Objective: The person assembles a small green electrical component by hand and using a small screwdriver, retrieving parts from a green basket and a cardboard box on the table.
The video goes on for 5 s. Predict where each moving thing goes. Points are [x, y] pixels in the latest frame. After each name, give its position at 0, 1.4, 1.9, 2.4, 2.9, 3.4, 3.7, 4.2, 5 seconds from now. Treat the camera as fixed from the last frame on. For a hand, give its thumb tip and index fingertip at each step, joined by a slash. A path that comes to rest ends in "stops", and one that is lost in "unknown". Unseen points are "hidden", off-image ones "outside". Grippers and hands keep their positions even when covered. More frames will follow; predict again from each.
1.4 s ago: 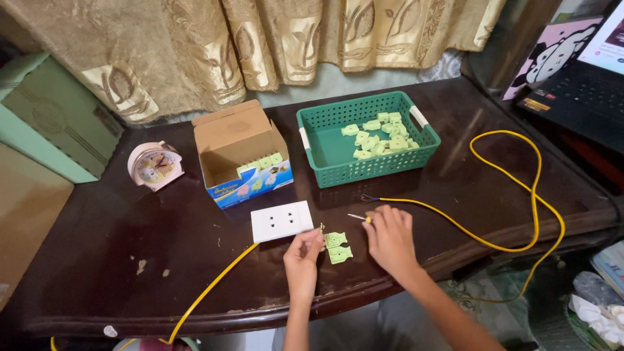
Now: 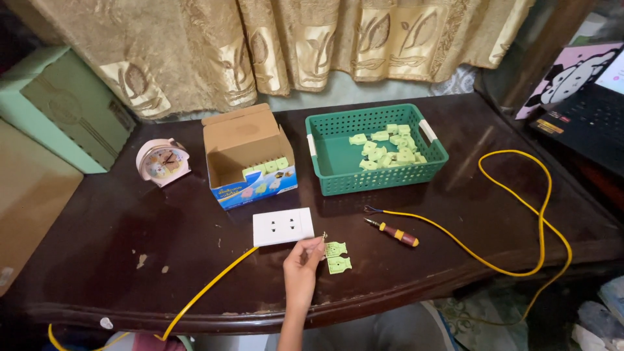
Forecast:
yellow cable with stripped end: [541, 214] [541, 214] [549, 218] [545, 214] [549, 214] [550, 213] [549, 213] [552, 212] [556, 214]
metal plug prongs: [324, 237] [323, 239] [329, 242] [333, 244] [337, 246] [331, 249] [323, 247] [328, 250] [332, 250]
left hand: [323, 246]/[325, 243] [320, 247]/[324, 247] [327, 250]/[329, 244] [327, 250]/[324, 240] [333, 251]/[332, 233] [328, 252]/[326, 237] [321, 253]/[313, 252] [319, 247]/[317, 253] [328, 249]/[326, 248]

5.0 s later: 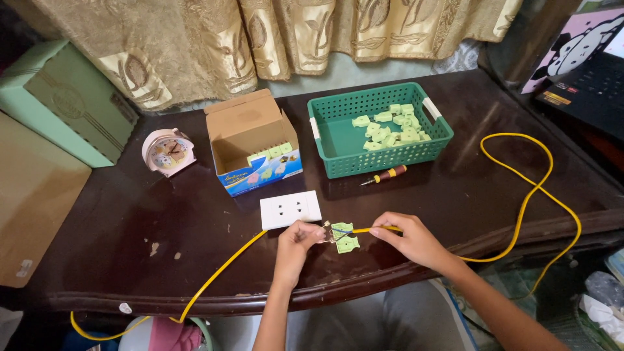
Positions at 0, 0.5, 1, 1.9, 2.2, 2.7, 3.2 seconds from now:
left hand: [322, 231]/[321, 230] [329, 232]/[329, 217] [323, 226]/[329, 224] [324, 230]/[329, 225] [346, 254]/[338, 247] [339, 251]/[343, 239] [349, 264]/[344, 242]

